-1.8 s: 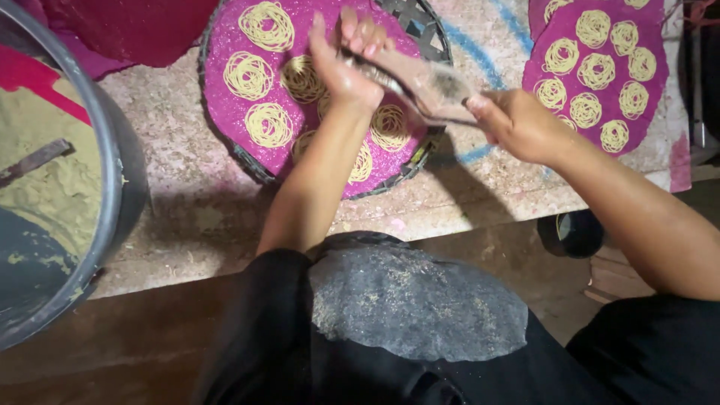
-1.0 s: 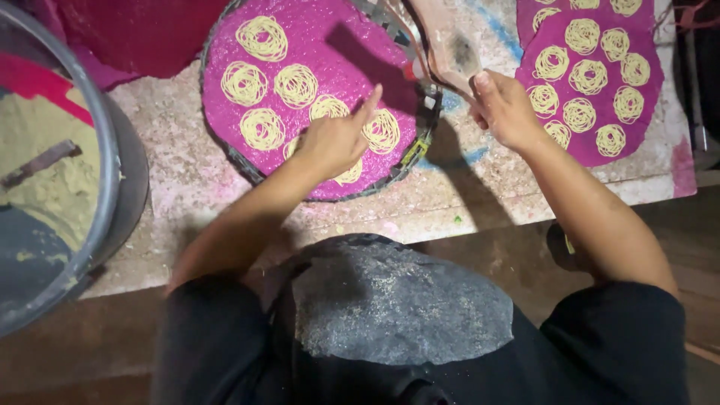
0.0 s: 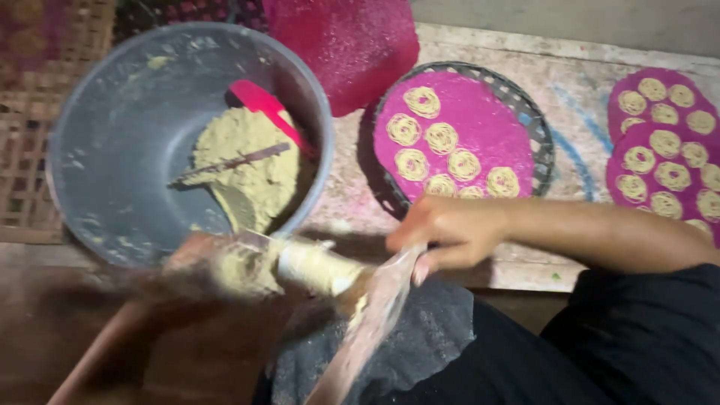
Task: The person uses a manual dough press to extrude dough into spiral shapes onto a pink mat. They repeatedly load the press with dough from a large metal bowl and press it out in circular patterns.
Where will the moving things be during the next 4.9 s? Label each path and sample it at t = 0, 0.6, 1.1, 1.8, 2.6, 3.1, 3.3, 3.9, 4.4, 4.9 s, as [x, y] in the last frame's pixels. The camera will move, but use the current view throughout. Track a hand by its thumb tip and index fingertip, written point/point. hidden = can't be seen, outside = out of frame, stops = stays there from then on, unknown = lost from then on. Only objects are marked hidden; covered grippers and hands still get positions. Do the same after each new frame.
wooden dough press: [309, 276] [129, 187] [144, 199] [110, 191] [113, 193] [82, 193] [137, 203] [116, 181] [127, 151] [194, 175]
narrow dark dough knife: [231, 164] [262, 144] [262, 157] [262, 181] [254, 173] [249, 168] [261, 157] [195, 162] [220, 151] [222, 168]
left hand: [207, 304]/[225, 275] [171, 218]/[162, 207] [183, 202]/[146, 188] [150, 203]/[107, 187] [140, 193]/[92, 184] [124, 195]/[60, 185] [169, 206]/[112, 189] [159, 203]/[123, 181] [176, 176]/[115, 148] [220, 193]/[175, 156]
right hand: [408, 270]/[413, 253] [292, 146]/[274, 125] [251, 163]/[243, 159] [311, 168]/[286, 172] [302, 190]/[296, 189] [299, 156]/[271, 161] [289, 143]/[272, 149] [266, 173]/[233, 155] [266, 176]/[243, 155] [251, 174]/[241, 169]

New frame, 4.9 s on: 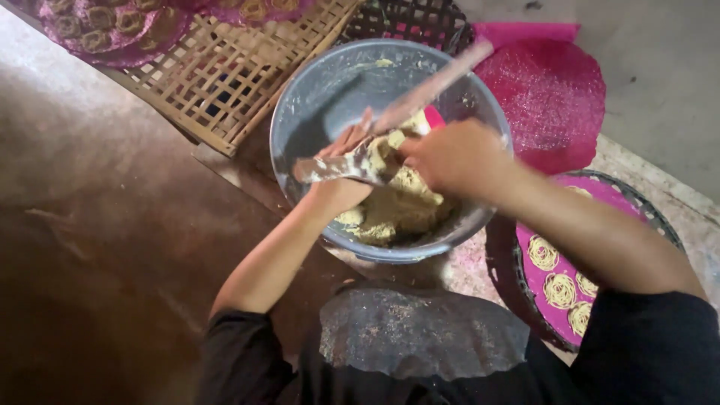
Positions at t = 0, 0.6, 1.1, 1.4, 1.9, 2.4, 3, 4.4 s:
wooden dough press: [371, 144] [372, 146] [369, 136] [356, 106] [339, 95] [342, 118] [307, 120] [663, 264]
narrow dark dough knife: [394, 150] [395, 166] [400, 160] [401, 137] [376, 158] [438, 161] [403, 203] [396, 142]
round dark woven tray: [602, 261] [602, 261] [602, 261] [602, 261] [602, 261] [602, 261] [602, 261] [534, 217]
round pink mat with dough spirals: [591, 261] [591, 261] [591, 261] [591, 261] [591, 261] [591, 261] [591, 261] [524, 213]
left hand: [376, 168]/[372, 124] [374, 170]/[372, 130] [362, 155]/[363, 112] [359, 133]/[341, 85] [352, 123]/[334, 81] [327, 166]/[335, 143] [305, 177]/[316, 145] [475, 245]/[447, 203]
right hand: [422, 165]/[413, 158] [426, 175]/[421, 165] [441, 174]/[435, 157] [416, 172]/[406, 137] [406, 179]/[400, 160] [455, 172]/[445, 152] [422, 210]/[416, 188] [620, 323]/[605, 287]

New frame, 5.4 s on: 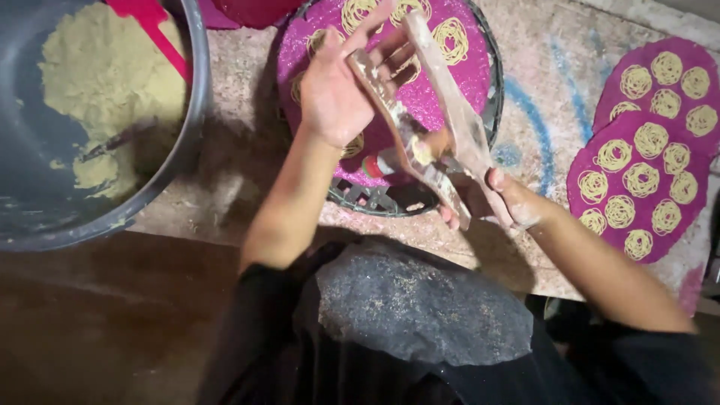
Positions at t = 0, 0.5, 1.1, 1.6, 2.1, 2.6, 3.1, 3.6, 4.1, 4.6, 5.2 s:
wooden dough press: [439, 141] [437, 107] [419, 95] [444, 86] [477, 78] [473, 91] [468, 67] [482, 60] [508, 56] [546, 111] [556, 128]
left hand: [332, 53]/[375, 13] [336, 27]/[358, 16] [313, 1]/[341, 13] [343, 12]/[386, 24] [370, 125]/[382, 93] outside/[422, 0] outside unknown
right hand: [505, 174]/[445, 173] [492, 134]/[468, 170] [475, 128]/[468, 162] [492, 118]/[474, 141] [525, 115]/[487, 138] [517, 118]/[494, 154] [510, 97]/[499, 128] [528, 88]/[514, 118] [542, 96]/[516, 115] [567, 181]/[516, 158] [573, 198]/[513, 175]

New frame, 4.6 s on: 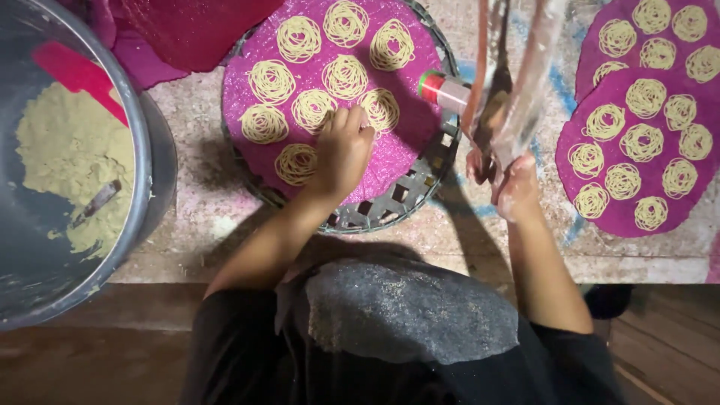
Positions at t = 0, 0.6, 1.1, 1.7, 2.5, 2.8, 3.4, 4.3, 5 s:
wooden dough press: [498, 96] [516, 109] [450, 63] [446, 47] [486, 12] [499, 22] [364, 339] outside outside
narrow dark dough knife: [96, 204] [96, 204] [96, 204] [96, 204] [96, 204] [96, 204] [96, 204] [120, 225] [197, 205]
left hand: [370, 139]/[368, 139] [370, 83]/[380, 71] outside outside [404, 63]/[412, 26] [395, 96]/[401, 59] [376, 222]/[371, 194] [54, 312]/[44, 292] [51, 316]/[33, 307]
right hand: [532, 164]/[483, 148] [546, 179]/[488, 163] [495, 87]/[493, 118] [487, 67]/[492, 100] [515, 42]/[508, 73] [526, 72]/[504, 80] [433, 357]/[427, 289] [162, 219]/[132, 195] [278, 224]/[256, 209]

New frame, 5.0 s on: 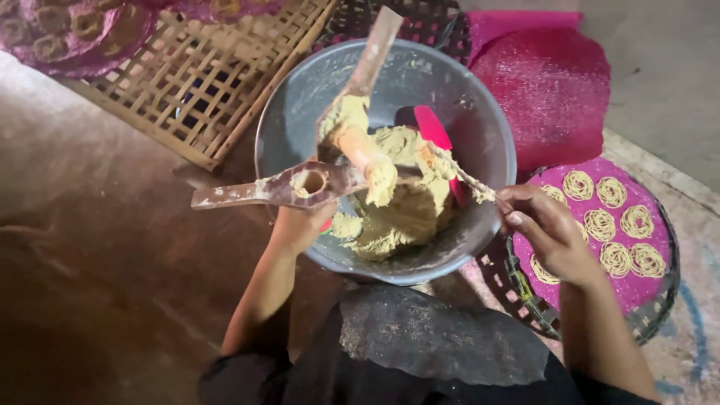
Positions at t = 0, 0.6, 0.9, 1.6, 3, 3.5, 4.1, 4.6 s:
wooden dough press: [332, 158] [338, 157] [309, 153] [310, 147] [354, 172] [356, 167] [330, 129] [310, 108]
narrow dark dough knife: [467, 177] [424, 187] [413, 193] [410, 221] [408, 189] [392, 190] [379, 185] [373, 169]
left hand: [335, 195]/[335, 183] [327, 209]/[331, 182] [327, 191]/[307, 153] [328, 173]/[301, 137] [363, 197]/[362, 160] [357, 191]/[354, 140] [350, 157]/[326, 114] [334, 137]/[295, 80]
right hand: [511, 218]/[500, 201] [459, 209]/[438, 185] [447, 211]/[425, 191] [454, 227]/[422, 214] [467, 195]/[454, 185] [449, 204]/[437, 187] [408, 212]/[398, 181] [412, 199]/[403, 174]

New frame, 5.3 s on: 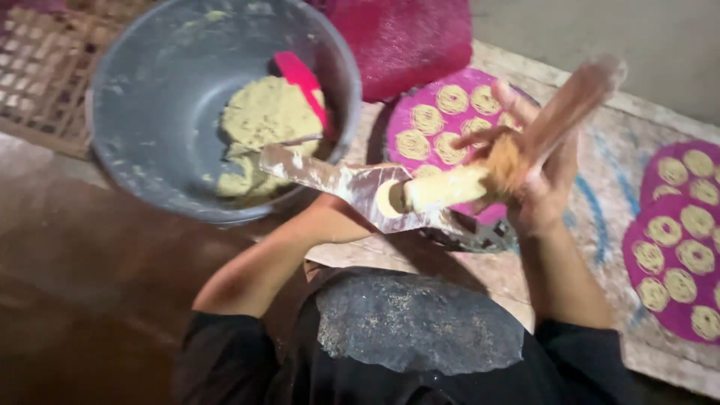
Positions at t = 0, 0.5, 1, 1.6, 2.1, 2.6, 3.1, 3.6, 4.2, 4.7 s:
wooden dough press: [450, 186] [460, 193] [574, 157] [476, 172] [450, 158] [447, 154] [455, 147] [475, 139] [586, 153] [567, 166]
round dark woven tray: [467, 160] [467, 160] [433, 151] [429, 138] stops
round pink mat with dough spirals: [464, 144] [464, 144] [433, 139] [437, 127] stops
left hand: [406, 224]/[415, 180] [454, 225]/[463, 195] [372, 206]/[345, 178] [390, 105]/[409, 86] [371, 97]/[393, 94] [363, 89]/[382, 92] [373, 88]/[406, 93] [401, 178]/[405, 149] [364, 176]/[357, 162] [365, 159]/[357, 154]
right hand: [521, 173]/[526, 95] [483, 236]/[501, 170] [577, 230]/[538, 175] [545, 199]/[485, 206] [500, 184]/[485, 212] [494, 173]/[487, 209] [498, 167]/[486, 186] [509, 162]/[487, 177] [570, 189]/[598, 189] [550, 194]/[593, 184]

